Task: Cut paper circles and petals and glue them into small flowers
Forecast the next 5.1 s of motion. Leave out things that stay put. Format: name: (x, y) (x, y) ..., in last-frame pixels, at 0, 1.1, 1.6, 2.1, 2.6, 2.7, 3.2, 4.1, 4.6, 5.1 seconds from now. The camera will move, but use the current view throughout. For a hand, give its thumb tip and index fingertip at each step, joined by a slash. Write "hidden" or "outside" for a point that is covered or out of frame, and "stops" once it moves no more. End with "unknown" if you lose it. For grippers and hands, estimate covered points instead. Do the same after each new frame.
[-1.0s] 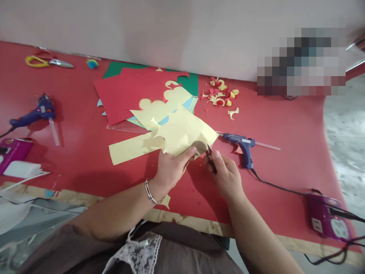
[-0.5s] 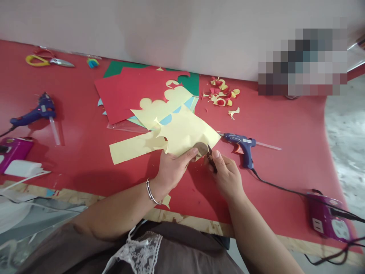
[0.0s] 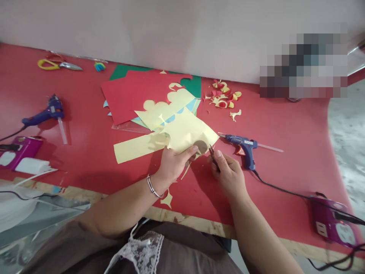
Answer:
yellow paper sheet with scalloped cut edges: (188, 131) (191, 134) (192, 135) (191, 133) (194, 130) (194, 130) (194, 129) (193, 126) (209, 134) (209, 127)
brown round template: (200, 147) (205, 151) (205, 151) (204, 151) (204, 151) (205, 151) (201, 150) (195, 148) (204, 158) (200, 151)
right hand: (215, 149)/(211, 166) (217, 149)/(213, 170) (217, 149)/(213, 170) (216, 149)/(213, 169) (214, 150)/(215, 171) (214, 151)/(216, 171) (212, 153)/(217, 171) (210, 156)/(215, 172) (206, 158)/(207, 160) (209, 156)/(204, 162)

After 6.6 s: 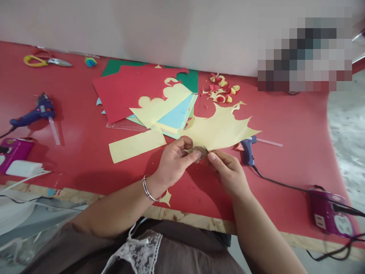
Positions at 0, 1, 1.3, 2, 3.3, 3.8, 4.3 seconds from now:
yellow paper sheet with scalloped cut edges: (220, 129) (219, 132) (220, 134) (221, 138) (222, 143) (215, 142) (215, 142)
small thread snips: (208, 153) (206, 153) (207, 153) (206, 154) (206, 153) (215, 154) (210, 150)
left hand: (206, 153)/(192, 149) (201, 151)/(189, 138) (200, 152)/(190, 139) (200, 153)/(192, 141) (201, 155)/(197, 142) (205, 164)/(201, 145) (203, 152)/(199, 150)
right hand: (208, 153)/(214, 169) (206, 153)/(209, 168) (207, 153)/(213, 169) (206, 153)/(212, 169) (206, 152)/(212, 170) (201, 156)/(209, 163) (212, 152)/(207, 163)

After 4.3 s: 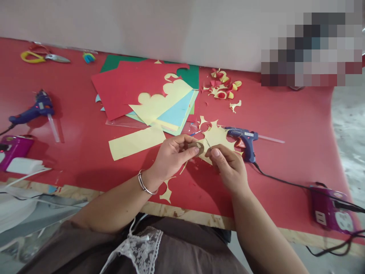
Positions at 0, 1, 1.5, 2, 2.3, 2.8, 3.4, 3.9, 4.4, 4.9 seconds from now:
small thread snips: (210, 147) (207, 152) (206, 152) (206, 151) (209, 147) (213, 151) (211, 151) (206, 155) (205, 154) (211, 147)
brown round template: (197, 148) (197, 150) (196, 150) (194, 150) (198, 153) (198, 150) (198, 152) (198, 157) (197, 157) (198, 161)
left hand: (203, 149)/(199, 147) (202, 153)/(198, 152) (200, 154)/(197, 153) (198, 155)/(196, 155) (204, 158)/(201, 157) (203, 154)/(200, 153) (204, 154)/(205, 155) (205, 161)/(204, 163) (205, 161)/(200, 165) (205, 167)/(189, 172)
right hand: (213, 148)/(207, 160) (208, 151)/(211, 167) (207, 152)/(212, 167) (208, 150)/(213, 167) (207, 150)/(209, 162) (206, 154)/(207, 160) (208, 155)/(210, 163) (204, 160)/(207, 167) (204, 158)/(207, 167) (206, 150)/(214, 159)

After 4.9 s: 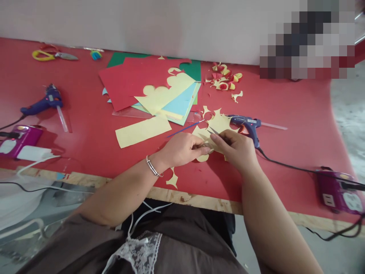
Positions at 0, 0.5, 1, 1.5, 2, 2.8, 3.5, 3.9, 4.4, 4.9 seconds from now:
brown round template: (204, 145) (193, 135) (183, 127) (180, 129) (180, 129) hidden hidden hidden hidden hidden
red paper circle: hidden hidden hidden hidden (185, 157) (198, 137) (203, 138) stops
left hand: (211, 151)/(195, 156) (206, 141)/(196, 153) (187, 124)/(184, 133) (172, 149)/(173, 148) (177, 150)/(178, 153) (196, 137)/(200, 130) (203, 136)/(204, 134) (206, 141)/(204, 129) (205, 142)/(204, 129) (207, 142)/(205, 136)
right hand: (211, 135)/(219, 145) (210, 138)/(221, 145) (211, 142)/(220, 142) (213, 137)/(221, 141) (211, 138)/(216, 143) (207, 143)/(200, 144) (209, 140)/(212, 144) (209, 140)/(212, 144) (208, 141)/(212, 140) (206, 141)/(207, 142)

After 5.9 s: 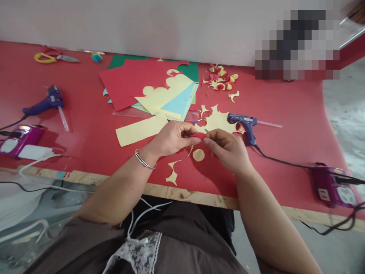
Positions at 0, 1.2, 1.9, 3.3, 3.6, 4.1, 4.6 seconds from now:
red paper circle: (200, 136) (203, 136) (204, 137) (200, 128) (202, 132) (205, 134) (204, 135)
left hand: (203, 141)/(193, 142) (205, 137)/(200, 139) (205, 137)/(200, 139) (206, 131)/(199, 131) (205, 132)/(204, 134) (209, 140)/(207, 139) (206, 139)/(207, 141)
right hand: (203, 138)/(207, 143) (205, 137)/(208, 145) (205, 137)/(208, 145) (204, 140)/(200, 140) (207, 136)/(208, 138) stops

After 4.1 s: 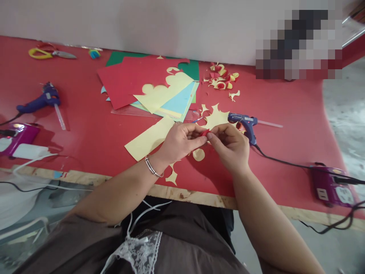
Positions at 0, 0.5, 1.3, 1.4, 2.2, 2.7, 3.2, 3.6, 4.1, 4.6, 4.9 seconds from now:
yellow paper circle: (198, 155) (198, 155) (198, 155) (198, 155) (198, 155) (198, 155) (198, 155) (198, 155) (200, 134) (202, 134) (203, 136)
red paper circle: (205, 134) (204, 135) (204, 138) (204, 138) (205, 140) (196, 136) hidden hidden hidden hidden hidden
left hand: (210, 140)/(208, 139) (207, 139)/(208, 141) (207, 144)/(203, 146) (208, 144)/(203, 148) (213, 147)/(200, 150) (197, 139)/(189, 141) (196, 148)/(196, 149) (196, 150)/(196, 151) (198, 132)/(198, 127) (204, 132)/(201, 128) (207, 138)/(204, 127)
right hand: (208, 134)/(211, 137) (207, 134)/(211, 137) (206, 137)/(210, 140) (207, 137)/(210, 140) (208, 138)/(211, 142) (213, 132)/(215, 138) (217, 131)/(217, 136) (215, 132)/(215, 137) (212, 135)/(211, 137) (207, 138)/(205, 140) (208, 137)/(209, 140)

